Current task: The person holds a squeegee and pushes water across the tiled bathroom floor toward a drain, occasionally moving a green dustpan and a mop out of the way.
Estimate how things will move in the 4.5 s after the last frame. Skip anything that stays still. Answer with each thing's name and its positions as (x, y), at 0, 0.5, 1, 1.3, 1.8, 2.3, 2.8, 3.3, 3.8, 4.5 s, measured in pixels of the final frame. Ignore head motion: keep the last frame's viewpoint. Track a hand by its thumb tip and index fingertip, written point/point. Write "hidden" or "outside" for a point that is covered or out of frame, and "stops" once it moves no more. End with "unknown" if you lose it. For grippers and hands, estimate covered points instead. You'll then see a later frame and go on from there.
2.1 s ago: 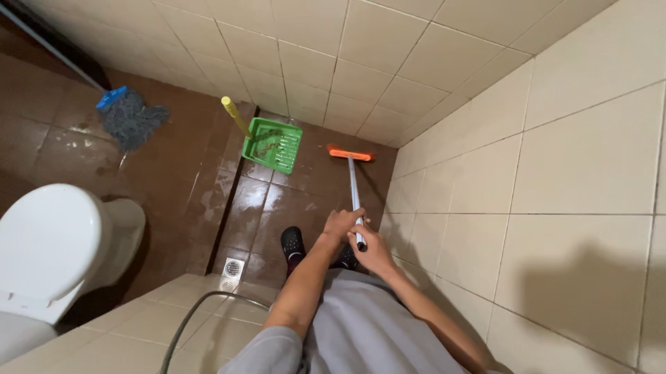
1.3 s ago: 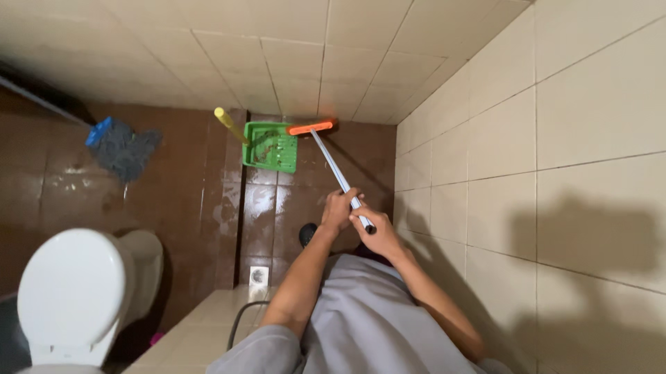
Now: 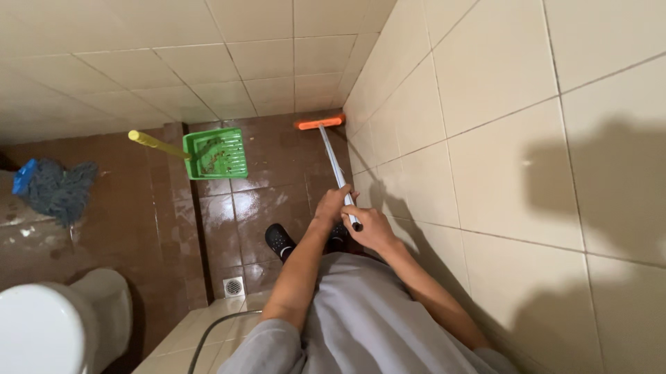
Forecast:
orange-headed broom with silver handle: (334, 162) (337, 169) (338, 168) (337, 167) (323, 168) (326, 159) (329, 164) (349, 164) (339, 163) (356, 150)
left hand: (356, 197)/(350, 197) (356, 198)/(349, 198) (349, 203)/(352, 194) (345, 205)/(350, 192) (342, 202)/(344, 187) (345, 196)/(347, 183) (365, 206)/(369, 188) (374, 202)/(374, 195) (358, 198)/(356, 191) (382, 197)/(386, 188)
right hand: (344, 217)/(344, 213) (342, 218)/(344, 216) (342, 218)/(345, 214) (340, 220)/(343, 215) (340, 217)/(339, 212) (344, 216)/(343, 210) (354, 212)/(355, 195) (359, 220)/(363, 215) (343, 220)/(350, 216) (380, 218)/(386, 218)

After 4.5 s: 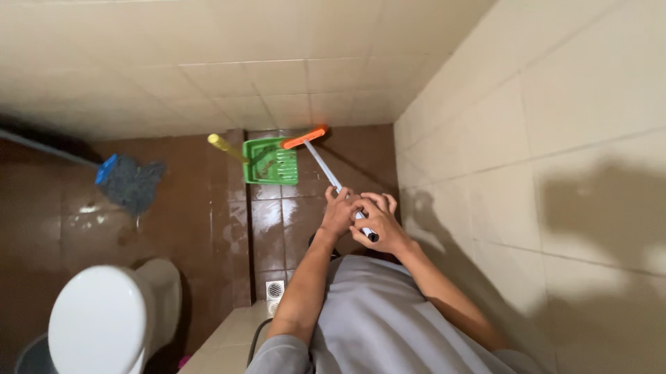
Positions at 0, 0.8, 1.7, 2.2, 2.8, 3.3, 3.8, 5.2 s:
orange-headed broom with silver handle: (327, 171) (387, 191) (416, 206) (387, 241) (361, 270) (372, 303) (357, 287) (352, 260)
left hand: (362, 215)/(365, 205) (391, 240)/(402, 227) (389, 251)/(398, 246) (359, 276)/(373, 270) (337, 296)/(349, 292) (324, 304)/(338, 313) (318, 297)/(337, 304) (321, 274)/(332, 273)
right hand: (353, 233)/(359, 232) (394, 251)/(401, 253) (390, 257)/(392, 260) (359, 296)/(372, 288) (330, 313)/(339, 309) (310, 331)/(329, 328) (314, 326)/(319, 322) (304, 317)/(309, 313)

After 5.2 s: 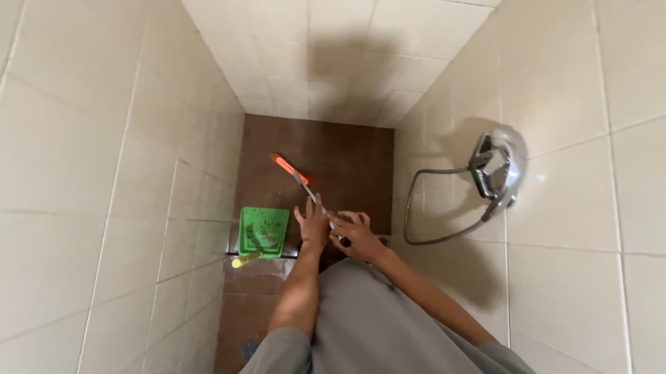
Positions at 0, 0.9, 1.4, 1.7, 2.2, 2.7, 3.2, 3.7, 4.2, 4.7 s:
orange-headed broom with silver handle: (310, 193) (311, 181) (291, 187) (263, 200) (284, 183) (331, 171) (326, 185) (297, 194) (283, 203) (327, 187)
left hand: (328, 223)/(330, 213) (331, 212)/(334, 209) (317, 226)/(317, 214) (301, 224)/(302, 220) (320, 214)/(319, 211) (340, 229)/(349, 210) (333, 228)/(340, 213) (315, 227)/(315, 214) (317, 222)/(315, 216) (342, 225)/(344, 204)
right hand: (334, 241)/(333, 236) (337, 236)/(335, 228) (321, 234)/(318, 226) (309, 243)/(304, 239) (325, 242)/(321, 236) (341, 235)/(338, 226) (331, 235)/(328, 227) (314, 240)/(309, 233) (320, 248)/(315, 243) (340, 244)/(336, 235)

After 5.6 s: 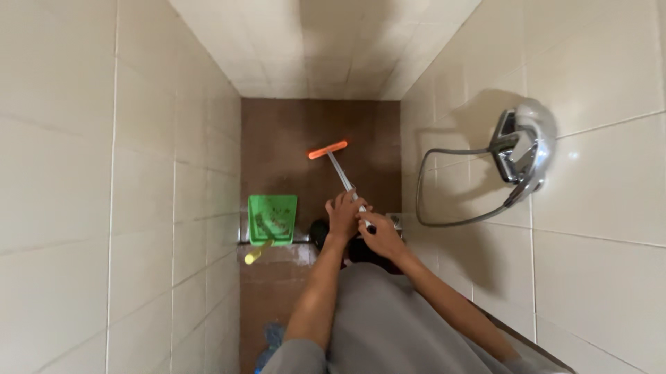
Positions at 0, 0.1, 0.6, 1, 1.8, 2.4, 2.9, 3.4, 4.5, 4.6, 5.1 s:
orange-headed broom with silver handle: (342, 177) (336, 182) (315, 205) (340, 193) (318, 205) (323, 201) (304, 221) (323, 224) (308, 229) (302, 230) (306, 221)
left hand: (366, 213)/(365, 206) (361, 212)/(358, 206) (362, 219)/(356, 206) (379, 216)/(370, 203) (355, 231)/(352, 217) (358, 222)/(349, 215) (344, 229)/(337, 224) (365, 225)/(357, 225) (347, 242)/(344, 238) (344, 241)/(340, 233) (345, 233)/(338, 230)
right hand: (361, 223)/(358, 215) (355, 227)/(351, 218) (366, 236)/(361, 232) (379, 244)/(374, 237) (357, 247)/(352, 241) (353, 245)/(349, 240) (345, 249)/(338, 245) (371, 252)/(364, 247) (350, 270)/(344, 265) stops

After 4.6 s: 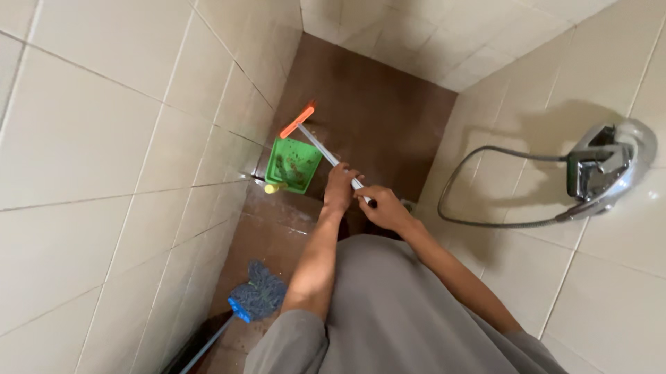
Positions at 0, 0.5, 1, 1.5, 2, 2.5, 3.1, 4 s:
orange-headed broom with silver handle: (325, 153) (331, 146) (327, 154) (346, 144) (321, 153) (352, 150) (358, 155) (336, 134)
left hand: (359, 182)/(358, 174) (363, 174)/(356, 170) (367, 172)/(359, 170) (377, 168)/(368, 168) (362, 175)/(356, 170) (387, 178)/(381, 174) (387, 173)/(379, 171) (363, 154)/(355, 150)
right hand: (360, 200)/(355, 193) (360, 198)/(356, 191) (366, 189)/(361, 183) (371, 195)/(366, 188) (364, 197)/(359, 191) (388, 201)/(384, 196) (394, 195)/(390, 187) (365, 183)/(362, 174)

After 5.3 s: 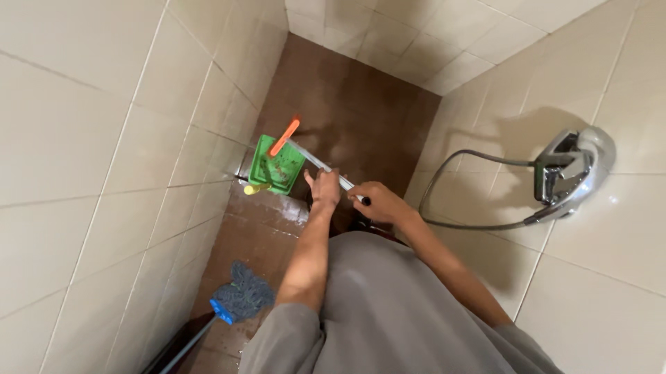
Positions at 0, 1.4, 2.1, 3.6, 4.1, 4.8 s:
orange-headed broom with silver handle: (314, 160) (328, 143) (377, 153) (410, 158) (382, 151) (436, 150)
left hand: (343, 175)/(338, 178) (355, 170)/(351, 166) (386, 198)/(391, 182) (400, 190)/(413, 179) (392, 174)/(391, 151) (431, 182)/(436, 175)
right hand: (354, 202)/(350, 196) (364, 200)/(361, 193) (393, 200)/(391, 194) (410, 196)/(412, 182) (400, 177)/(402, 172) (442, 180)/(445, 178)

